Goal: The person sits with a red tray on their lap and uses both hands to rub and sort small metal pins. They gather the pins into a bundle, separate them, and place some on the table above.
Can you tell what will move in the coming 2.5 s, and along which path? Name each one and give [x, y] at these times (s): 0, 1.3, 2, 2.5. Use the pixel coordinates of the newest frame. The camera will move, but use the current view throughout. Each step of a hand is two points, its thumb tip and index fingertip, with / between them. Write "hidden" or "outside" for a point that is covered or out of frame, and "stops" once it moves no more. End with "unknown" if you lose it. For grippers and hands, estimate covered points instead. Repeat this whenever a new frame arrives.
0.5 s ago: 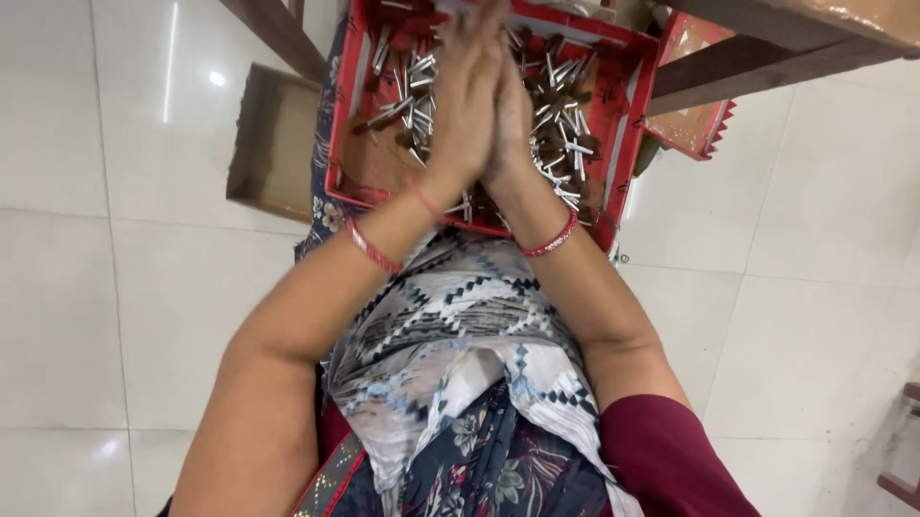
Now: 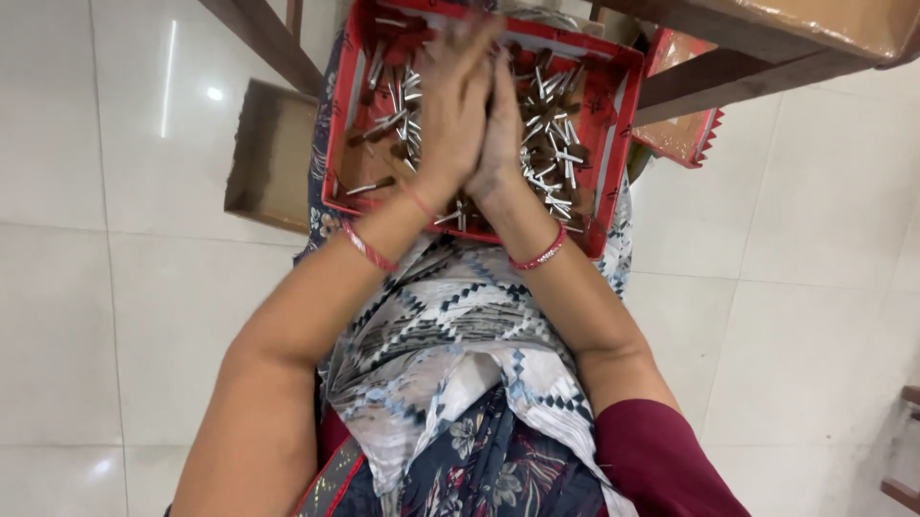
left hand: [486, 67]/[498, 24] [430, 79]/[439, 30] [487, 109]/[496, 58] [432, 102]/[448, 57]
right hand: [506, 66]/[470, 47] [511, 81]/[478, 56] [494, 96]/[458, 67] [404, 61]/[386, 40]

